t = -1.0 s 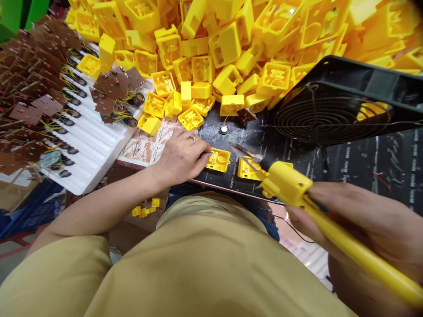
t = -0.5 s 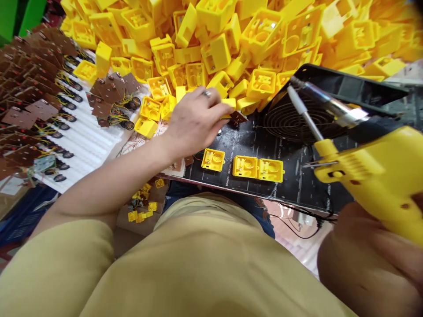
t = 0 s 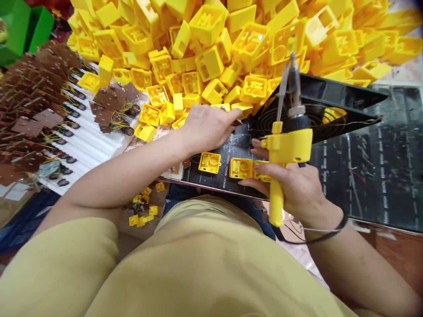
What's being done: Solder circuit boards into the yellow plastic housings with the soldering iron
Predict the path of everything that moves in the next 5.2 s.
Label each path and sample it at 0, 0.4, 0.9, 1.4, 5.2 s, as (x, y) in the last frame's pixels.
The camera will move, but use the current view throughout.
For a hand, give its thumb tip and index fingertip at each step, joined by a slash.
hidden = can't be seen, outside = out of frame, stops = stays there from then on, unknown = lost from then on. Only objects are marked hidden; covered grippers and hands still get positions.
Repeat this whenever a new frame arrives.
yellow soldering iron: (288, 147) (271, 151) (255, 142) (233, 145) (260, 182)
yellow plastic housing: (241, 168) (240, 168) (214, 164) stops
yellow plastic housing: (262, 171) (256, 170) (239, 167) hidden (243, 168)
small wired circuit board: (219, 125) (207, 128) (174, 163) hidden hidden
left hand: (225, 124)/(231, 119) (198, 127)/(205, 124) (182, 153)/(189, 150) (169, 139)/(171, 143) (203, 156)/(202, 160)
right hand: (247, 180)/(252, 171) (240, 179)/(243, 172) (225, 173)/(229, 164) (219, 176)/(217, 164) (267, 199)/(276, 194)

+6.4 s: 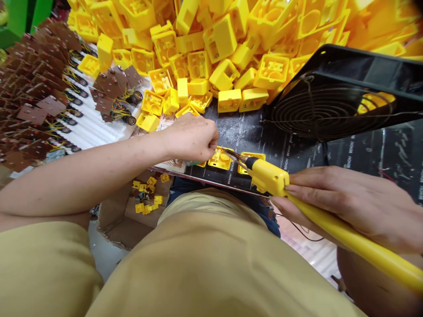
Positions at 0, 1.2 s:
left hand: (207, 148)/(206, 152) (212, 153)/(216, 145)

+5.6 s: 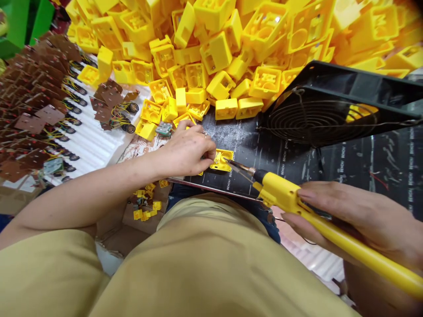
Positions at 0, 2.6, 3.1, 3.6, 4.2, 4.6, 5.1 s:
yellow soldering iron: (280, 192) hidden (282, 126) (243, 126) (238, 131) (276, 132) (240, 108)
yellow plastic housing: (222, 159) (205, 169) stops
yellow plastic housing: hidden (202, 125) (222, 148) (221, 148) (220, 147) (224, 151) (224, 151)
small wired circuit board: (165, 129) (165, 129) (165, 129) (170, 131) (179, 132) (188, 146) (204, 134)
left hand: (210, 158)/(207, 163) (202, 131)/(197, 131) (162, 113)/(169, 115) (175, 133)/(181, 125) (198, 121)/(198, 121) (203, 129)/(199, 131) (201, 135)/(204, 116)

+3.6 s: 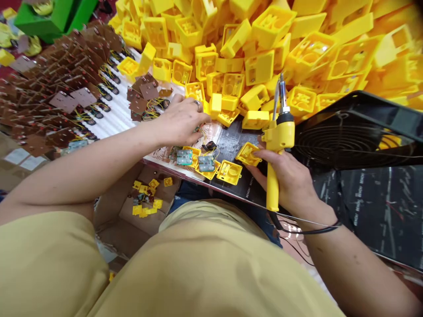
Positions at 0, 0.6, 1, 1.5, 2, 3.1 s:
yellow soldering iron: (279, 137) (273, 140) (318, 147) (289, 118) (324, 103) (292, 149)
small wired circuit board: (201, 130) (213, 133) (219, 147) (242, 138) (261, 130) (242, 156)
left hand: (203, 133)/(208, 127) (237, 124)/(233, 124) (237, 133)/(232, 134) (238, 138)/(240, 121) (212, 151)/(223, 123) (255, 142)/(244, 151)
right hand: (251, 166)/(254, 156) (252, 167)/(252, 157) (267, 179)/(284, 161) (244, 149)/(254, 137) (265, 142)/(280, 124) (249, 165)/(245, 159)

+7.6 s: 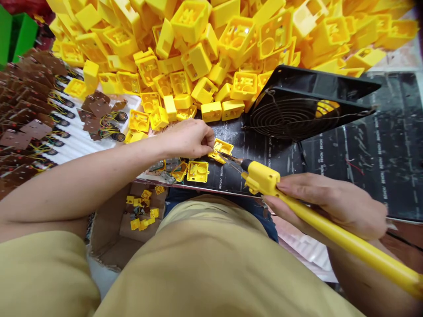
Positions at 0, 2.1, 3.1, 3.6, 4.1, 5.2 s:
yellow soldering iron: (262, 179) hidden (226, 108) (253, 133) (277, 161) (262, 168)
yellow plastic housing: (221, 151) (221, 151) (214, 138) (215, 145) stops
yellow plastic housing: (211, 112) (211, 112) (211, 112) (223, 164) (227, 162) (227, 162)
left hand: (207, 149)/(208, 150) (171, 158)/(181, 157) (182, 171)/(179, 174) (199, 141)/(200, 145) (202, 147)/(204, 148) (202, 146)/(204, 147)

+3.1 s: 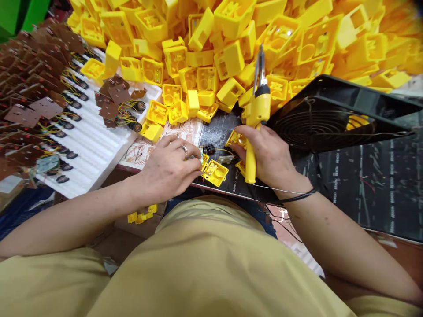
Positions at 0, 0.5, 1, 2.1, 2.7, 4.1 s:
yellow soldering iron: (258, 109) (293, 139) (312, 170) (289, 175) (275, 177) (299, 164)
yellow plastic housing: (242, 166) (251, 166) (259, 166) stops
left hand: (202, 169)/(197, 172) (221, 140)/(219, 144) (222, 147)/(223, 148) (222, 146)/(223, 147) (223, 148)/(222, 149) (224, 140)/(223, 140)
right hand: (234, 145)/(236, 132) (257, 170)/(264, 164) (309, 183)/(347, 158) (288, 195)/(302, 188) (285, 200)/(289, 197) (299, 182)/(323, 153)

